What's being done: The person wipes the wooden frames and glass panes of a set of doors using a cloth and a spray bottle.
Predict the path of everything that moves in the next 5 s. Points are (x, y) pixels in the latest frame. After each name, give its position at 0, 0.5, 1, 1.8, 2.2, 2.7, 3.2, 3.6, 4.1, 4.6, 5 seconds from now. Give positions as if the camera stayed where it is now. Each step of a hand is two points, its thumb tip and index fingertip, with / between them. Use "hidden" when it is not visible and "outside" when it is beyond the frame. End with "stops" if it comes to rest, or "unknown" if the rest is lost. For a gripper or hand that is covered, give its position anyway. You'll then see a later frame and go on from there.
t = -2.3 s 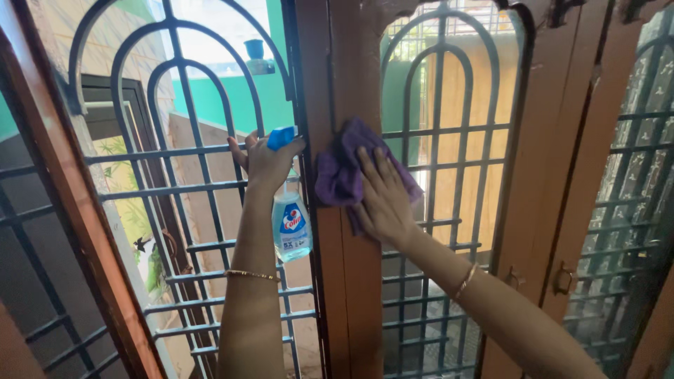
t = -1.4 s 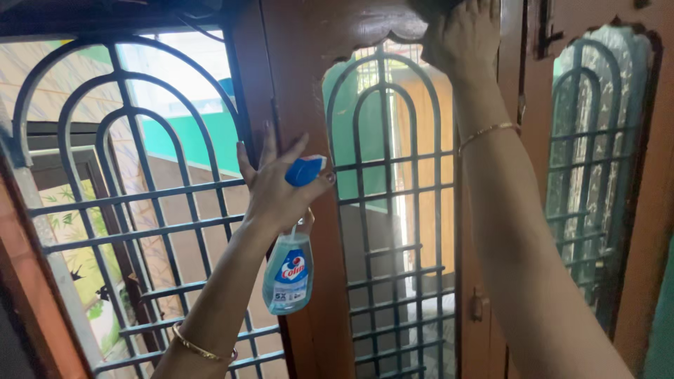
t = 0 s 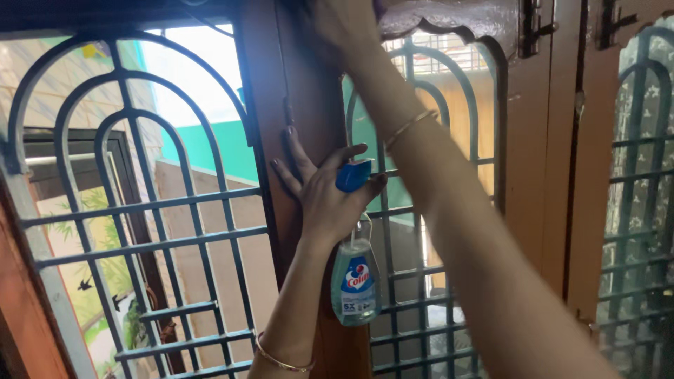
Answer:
Colin spray bottle with blue nozzle: (355, 260) (364, 261) (355, 256) (375, 293) (365, 329) (369, 328) (391, 362) outside outside outside outside
purple cloth: hidden (524, 19) (517, 73) (505, 161) (528, 188) (525, 314) (530, 332) (566, 346) (565, 351) (546, 356) outside
left hand: (388, 181)/(362, 155) (388, 179)/(366, 152) (364, 174)/(348, 158) (380, 227)/(368, 187) (391, 265)/(380, 229) (402, 264)/(387, 234) (423, 300)/(406, 273) outside outside outside outside
right hand: (317, 6)/(325, 3) outside unknown

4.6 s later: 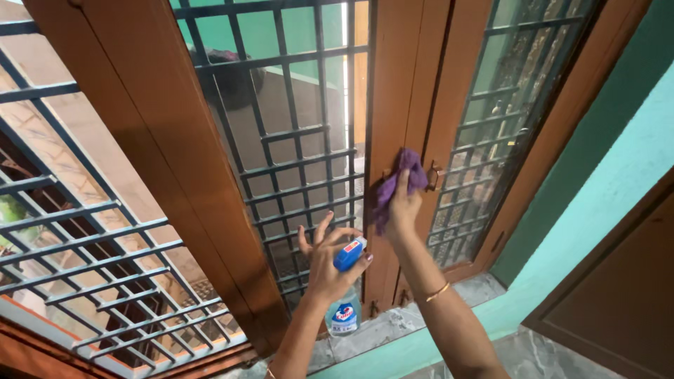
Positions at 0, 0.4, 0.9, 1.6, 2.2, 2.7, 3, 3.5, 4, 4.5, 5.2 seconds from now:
Colin spray bottle with blue nozzle: (343, 301) (360, 298) (342, 284) (334, 277) (337, 281) (379, 261) (397, 244) (400, 240) (399, 237) (398, 240) (333, 247)
purple cloth: (398, 184) (401, 259) (388, 187) (382, 191) (397, 202) (435, 183) (437, 190) (437, 192) (440, 193) (430, 194) (380, 189)
left hand: (374, 256)/(365, 256) (377, 255)/(368, 257) (364, 251)/(359, 251) (359, 257)/(359, 252) (362, 261)/(362, 256) (408, 235)/(407, 225) (423, 214)/(419, 209) (422, 213)/(416, 208) (420, 212)/(414, 208) (420, 213)/(416, 210) (349, 221)/(346, 216)
right hand: (396, 176)/(394, 174) (400, 245)/(411, 244) (380, 187)/(411, 174) (397, 178)/(405, 176) (419, 186)/(417, 181) (443, 170)/(459, 162) (450, 170)/(457, 167) (462, 169)/(454, 171) (461, 163)/(454, 166) (452, 173)/(452, 171) (367, 206)/(372, 187)

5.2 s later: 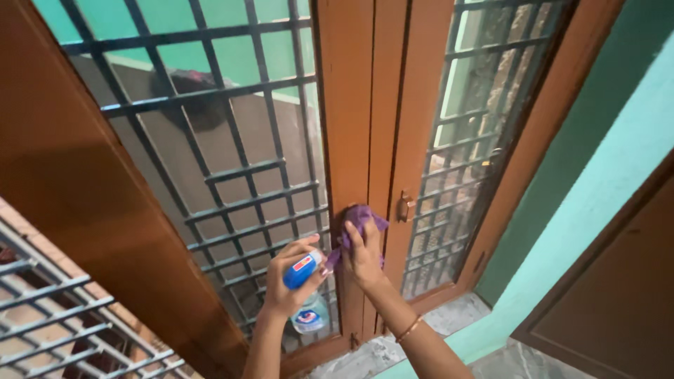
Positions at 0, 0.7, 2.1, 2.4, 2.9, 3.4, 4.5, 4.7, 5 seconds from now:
Colin spray bottle with blue nozzle: (307, 302) (286, 72) outside outside outside outside outside outside outside
purple cloth: (358, 226) outside outside outside outside outside outside outside outside
left hand: (324, 270)/(321, 265) outside outside outside outside outside outside outside outside
right hand: (346, 245)/(350, 225) outside outside outside outside outside outside outside outside

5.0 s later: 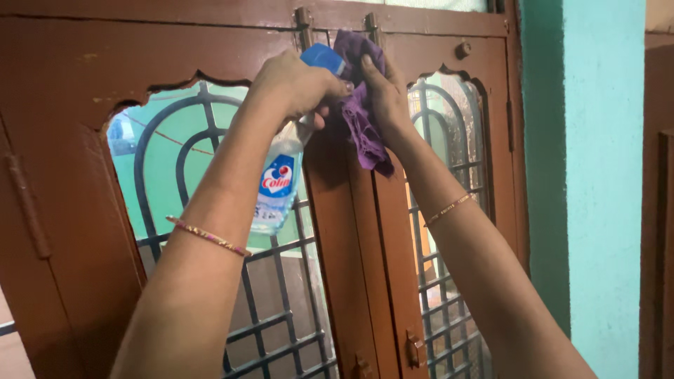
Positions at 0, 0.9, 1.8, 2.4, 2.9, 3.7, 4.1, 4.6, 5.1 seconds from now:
Colin spray bottle with blue nozzle: (282, 165) (243, 188) (257, 190) (260, 190) (262, 192) (263, 192) (263, 194) stops
purple cloth: (361, 103) (330, 110) (336, 79) (331, 107) (323, 95) (293, 112) (334, 122) (297, 129) (320, 171)
left hand: (343, 86)/(324, 97) (268, 89)/(264, 103) (265, 95)/(266, 115) (265, 100)/(267, 116) (269, 99)/(270, 117) (272, 99)/(273, 117) (270, 103)/(271, 118) (269, 104)/(271, 120) (268, 109)/(270, 130)
right hand: (366, 58)/(355, 47) (310, 70)/(298, 56) (328, 36)/(303, 27) (334, 92)/(332, 73) (325, 73)/(325, 54) (300, 102)/(290, 93) (334, 102)/(335, 93) (301, 104)/(293, 85) (313, 136)/(301, 123)

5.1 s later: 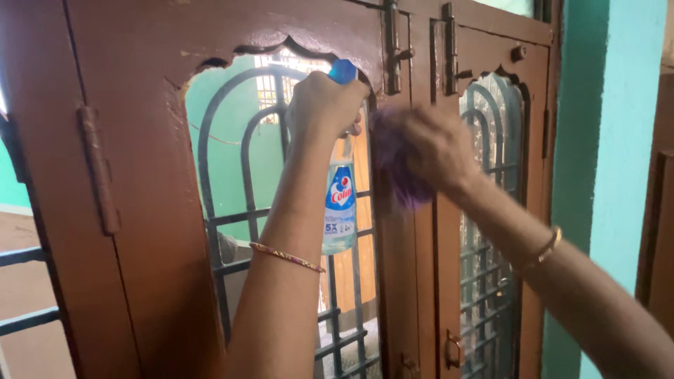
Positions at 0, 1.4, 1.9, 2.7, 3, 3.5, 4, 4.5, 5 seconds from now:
Colin spray bottle with blue nozzle: (339, 183) (338, 183) (341, 185) (333, 184) (329, 184) (328, 193) outside outside hidden
purple cloth: (400, 158) (422, 82) (401, 141) (449, 62) (445, 70) (446, 204) outside outside outside
left hand: (359, 87)/(355, 110) (358, 87)/(353, 107) (360, 86)/(354, 108) (360, 89)/(355, 107) (358, 86)/(352, 105) (362, 96)/(353, 112) outside outside outside
right hand: (397, 120)/(388, 105) (409, 47)/(408, 50) (405, 111)/(418, 109) (465, 21)/(463, 27) (453, 45)/(456, 32) (443, 210)/(448, 201) outside outside outside

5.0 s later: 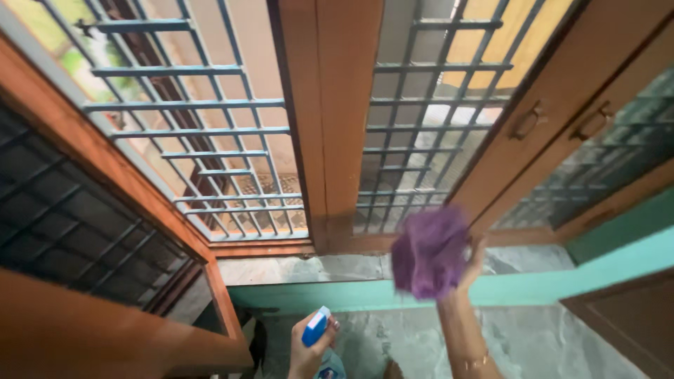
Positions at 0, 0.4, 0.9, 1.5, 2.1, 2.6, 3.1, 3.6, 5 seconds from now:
Colin spray bottle with blue nozzle: (326, 357) (314, 349) (292, 358) (236, 346) (231, 325) (241, 322) (237, 310) (237, 312) outside
purple cloth: (430, 254) (423, 168) (325, 305) (264, 264) (263, 250) (273, 246) (277, 240) (273, 233) outside
left hand: (336, 324)/(334, 326) (323, 314)/(321, 318) (288, 311)/(287, 311) (251, 288)/(247, 298) (246, 275)/(240, 289) (253, 263)/(252, 274) (255, 254)/(250, 264) (255, 256)/(248, 268) outside
right hand: (501, 235)/(473, 210) (375, 169)/(390, 146) (338, 273)/(322, 277) (285, 233)/(255, 237) (283, 218)/(254, 220) (292, 217)/(265, 219) (296, 212)/(270, 212) (294, 206)/(265, 203) unknown

